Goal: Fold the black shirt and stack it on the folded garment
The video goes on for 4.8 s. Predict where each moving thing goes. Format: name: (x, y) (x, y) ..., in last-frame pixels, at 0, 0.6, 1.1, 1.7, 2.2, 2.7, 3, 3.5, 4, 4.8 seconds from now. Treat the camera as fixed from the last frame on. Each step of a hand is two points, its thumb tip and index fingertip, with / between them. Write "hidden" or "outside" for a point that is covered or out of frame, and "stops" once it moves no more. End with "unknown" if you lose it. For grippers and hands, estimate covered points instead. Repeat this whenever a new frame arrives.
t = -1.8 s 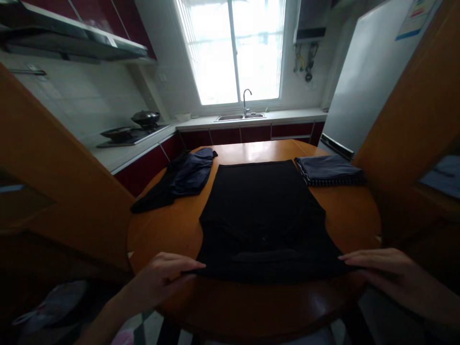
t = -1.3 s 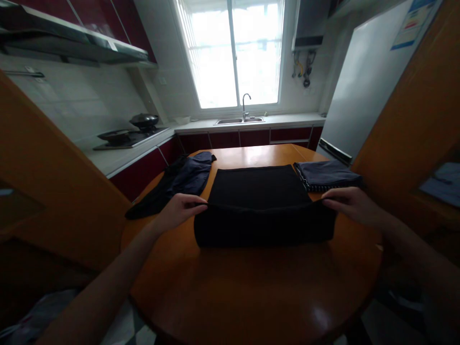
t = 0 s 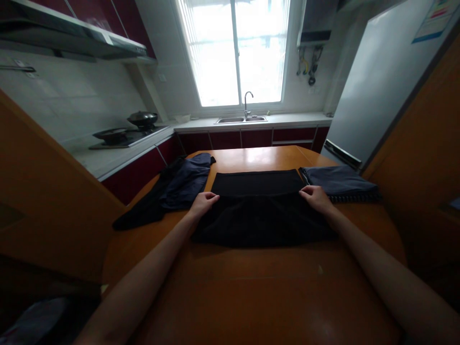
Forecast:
left hand: (222, 197)/(219, 200) (223, 197)/(221, 198) (222, 198)/(221, 197) (206, 231)/(195, 245) (202, 236)/(199, 244) (206, 213)/(205, 215) (217, 206)/(216, 201) (222, 204)/(224, 195) (239, 234)/(236, 214) (223, 196)/(220, 200)
right hand: (300, 192)/(299, 194) (299, 193)/(298, 194) (299, 194)/(297, 193) (324, 228)/(327, 238) (329, 235)/(329, 240) (317, 208)/(316, 211) (303, 201)/(302, 199) (301, 196)/(300, 192) (281, 211)/(284, 198) (296, 188)/(295, 191)

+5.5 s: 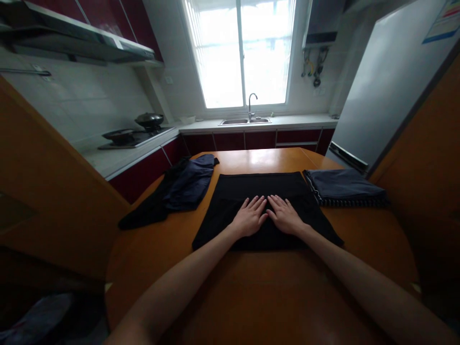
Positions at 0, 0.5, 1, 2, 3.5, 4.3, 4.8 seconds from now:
black shirt: (264, 211) (264, 211) (264, 211) (264, 211) (265, 242) stops
left hand: (268, 215)/(267, 201) (224, 205)/(224, 196) (261, 235)/(261, 215) (202, 243)/(218, 231) (224, 215)/(223, 220) stops
right hand: (268, 211)/(268, 198) (295, 202)/(301, 194) (261, 229)/(262, 211) (336, 244)/(313, 230) (306, 221)/(311, 227) (314, 228)/(304, 214) (311, 226)/(317, 229)

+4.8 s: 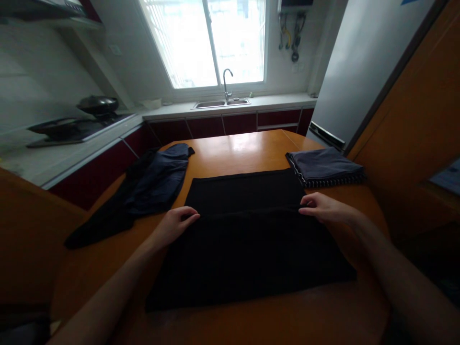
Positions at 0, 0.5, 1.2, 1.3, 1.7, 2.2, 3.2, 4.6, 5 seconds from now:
black shirt: (249, 237) (249, 236) (251, 235) (251, 235) (251, 235) (251, 235) (251, 235) (243, 220) (246, 218)
left hand: (200, 216)/(198, 219) (199, 215)/(197, 216) (228, 242)/(233, 215) (224, 236)/(228, 212) (197, 211)/(197, 198) (213, 251)/(221, 224) (160, 302)/(185, 285) (189, 201)/(191, 204) (193, 198)/(193, 197)
right hand: (297, 213)/(303, 214) (298, 206)/(305, 210) (277, 225)/(275, 203) (283, 220)/(282, 201) (292, 212)/(289, 198) (297, 230)/(288, 211) (344, 276)/(323, 260) (284, 182)/(285, 182) (289, 180)/(291, 175)

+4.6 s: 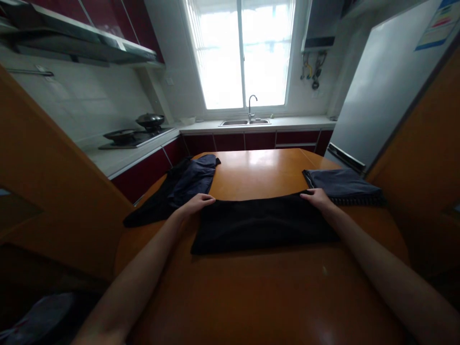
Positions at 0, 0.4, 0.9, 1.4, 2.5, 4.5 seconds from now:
black shirt: (262, 222) (264, 221) (265, 222) (265, 222) (265, 222) (264, 180)
left hand: (218, 200)/(218, 204) (220, 198)/(220, 198) (248, 207)/(250, 196) (234, 211)/(234, 199) (264, 236)/(268, 223) (216, 175)/(211, 175)
right hand: (300, 195)/(301, 195) (305, 193)/(308, 190) (283, 201)/(282, 190) (287, 211)/(287, 198) (272, 213)/(266, 207) (306, 168)/(307, 167)

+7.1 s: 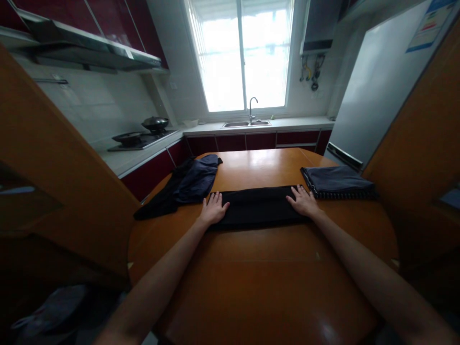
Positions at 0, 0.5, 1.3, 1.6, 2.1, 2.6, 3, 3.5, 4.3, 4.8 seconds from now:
black shirt: (258, 208) (258, 208) (258, 208) (256, 204) (259, 204) (249, 202) (237, 205) (232, 207) stops
left hand: (229, 202)/(221, 194) (273, 211)/(271, 198) (286, 234)/(296, 219) (286, 233)/(295, 221) (270, 205)/(265, 193) (266, 202)/(262, 191) (229, 178)/(236, 177) (219, 195)/(218, 184) (211, 206)/(213, 192) (241, 204)/(243, 191)
right hand: (287, 196)/(292, 188) (289, 199)/(289, 191) (311, 200)/(313, 203) (307, 199)/(311, 202) (305, 192)/(306, 190) (289, 175)/(293, 173) (242, 174)/(242, 168) (212, 208)/(211, 201) (243, 188)/(244, 189) (242, 189)/(244, 189)

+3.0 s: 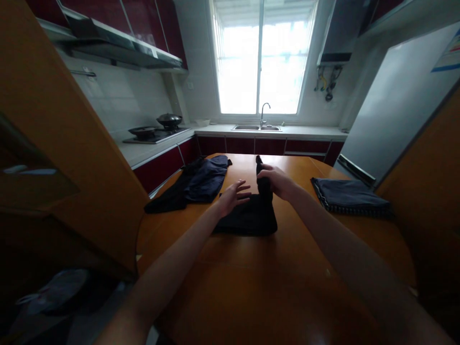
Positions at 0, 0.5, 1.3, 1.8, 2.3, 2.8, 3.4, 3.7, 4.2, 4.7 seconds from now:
black shirt: (252, 210) (243, 211) (239, 213) (241, 213) (239, 214) (242, 214) (241, 212) stops
left hand: (242, 181)/(248, 181) (230, 197)/(229, 186) (221, 207)/(223, 193) (250, 208)/(253, 196) (226, 192)/(227, 191) (241, 201)/(243, 191) (244, 211)/(244, 200) (244, 224)/(249, 210) (240, 201)/(239, 191) (226, 198)/(223, 190)
right hand: (257, 179)/(257, 173) (222, 210)/(221, 202) (252, 192)/(253, 193) (251, 193)/(253, 193) (251, 193)/(253, 193) (251, 193)/(253, 193) (251, 195)/(247, 191) (258, 210)/(253, 203) (258, 208)/(255, 197) (264, 202)/(262, 194)

